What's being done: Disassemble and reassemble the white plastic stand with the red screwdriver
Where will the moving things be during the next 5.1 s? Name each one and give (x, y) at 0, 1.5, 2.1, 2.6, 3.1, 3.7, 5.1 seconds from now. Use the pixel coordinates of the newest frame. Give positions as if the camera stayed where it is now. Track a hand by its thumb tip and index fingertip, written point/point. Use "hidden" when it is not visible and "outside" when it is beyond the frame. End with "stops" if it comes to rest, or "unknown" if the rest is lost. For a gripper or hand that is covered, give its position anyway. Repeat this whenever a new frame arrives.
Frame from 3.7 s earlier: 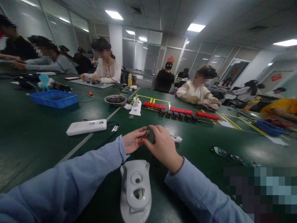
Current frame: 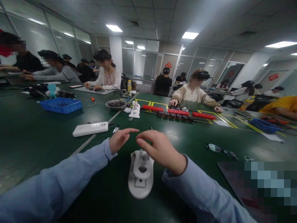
white plastic stand base: (141, 173) (139, 150) (138, 152) (135, 155) (137, 157) (140, 156) (140, 156)
small white plastic hinge joint: (144, 157) hidden (139, 135) (138, 135) hidden hidden hidden
right hand: (136, 143)/(134, 143) (150, 134)/(150, 136) (143, 146)/(142, 147) (144, 150)/(135, 143) (141, 151)/(139, 135) (157, 133)/(155, 131) unknown

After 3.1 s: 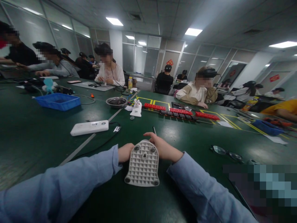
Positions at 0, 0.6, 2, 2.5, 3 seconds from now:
red and black screwdriver: (155, 131) (162, 143) hidden (255, 132) (250, 126)
left hand: (143, 155)/(139, 156) (132, 136)/(133, 132) (160, 132)/(164, 124) (164, 133)/(165, 127) (149, 112)/(155, 111)
right hand: (144, 154)/(142, 136) (161, 134)/(159, 132) unknown

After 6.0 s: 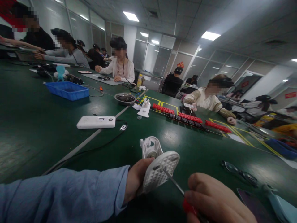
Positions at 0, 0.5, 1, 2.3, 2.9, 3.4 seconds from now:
white plastic stand base: (158, 166) (158, 176) (158, 164) (153, 178) (153, 161) (164, 134)
small white plastic hinge joint: (142, 143) (148, 141) (154, 139) hidden (199, 149) (199, 149)
red and black screwdriver: hidden (204, 205) hidden (177, 153) stops
left hand: (154, 157)/(168, 166) (159, 156)/(172, 177) (158, 158)/(164, 160) (147, 179)/(163, 154) (153, 165)/(156, 127) (140, 127)/(157, 131)

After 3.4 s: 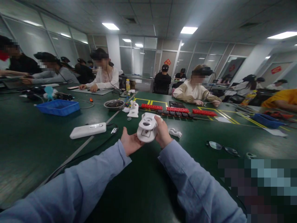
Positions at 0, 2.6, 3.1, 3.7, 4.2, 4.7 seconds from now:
white plastic stand base: (148, 128) (143, 161) (143, 161) (143, 161) (143, 158) (144, 158)
small white plastic hinge joint: (175, 133) (175, 133) (175, 133) (173, 117) (149, 132) (148, 138)
right hand: (155, 116)/(154, 117) (137, 147)/(140, 141) (139, 142)/(141, 135) (170, 121)/(171, 120) (147, 132)/(152, 129) (145, 143)/(143, 136)

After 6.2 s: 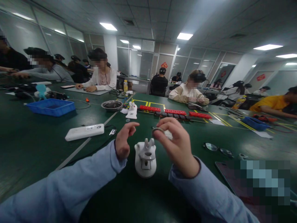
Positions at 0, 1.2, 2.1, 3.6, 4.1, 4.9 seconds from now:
white plastic stand base: (146, 161) (145, 152) (148, 162) stops
small white plastic hinge joint: (148, 146) (146, 132) hidden hidden hidden hidden
red and black screwdriver: (154, 129) (154, 129) (154, 129) (220, 127) (201, 120) (206, 114)
small dark screw: hidden hidden hidden (149, 140) (147, 140) (153, 132)
left hand: (125, 143)/(139, 126) (144, 147)/(144, 150) (146, 148)/(140, 157) (146, 143)/(149, 126) (144, 144)/(149, 127) (142, 140)/(142, 151)
right hand: (153, 132)/(156, 137) (148, 145)/(150, 143) (150, 151)/(147, 140) (219, 118)/(211, 123) (196, 114)/(191, 121) (204, 106)/(200, 116)

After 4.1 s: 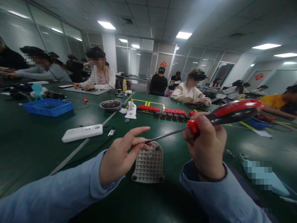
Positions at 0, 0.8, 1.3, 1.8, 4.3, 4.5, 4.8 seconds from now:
white plastic stand base: (149, 164) (149, 164) (146, 150) (136, 149) (134, 154) stops
red and black screwdriver: (207, 121) (210, 114) (240, 120) hidden (156, 145) (156, 144) (158, 142)
small dark screw: (147, 142) (153, 133) (161, 130) (140, 142) (137, 145) stops
left hand: (144, 146)/(149, 128) (142, 141)/(141, 152) (145, 143)/(152, 147) (138, 140)/(156, 145) (138, 141)/(157, 152) unknown
right hand: (199, 114)/(194, 122) (207, 106)/(202, 116) (238, 112)/(229, 119) (183, 173)/(183, 166) (161, 150)/(161, 145) (161, 148)/(162, 146) (161, 145)/(163, 143)

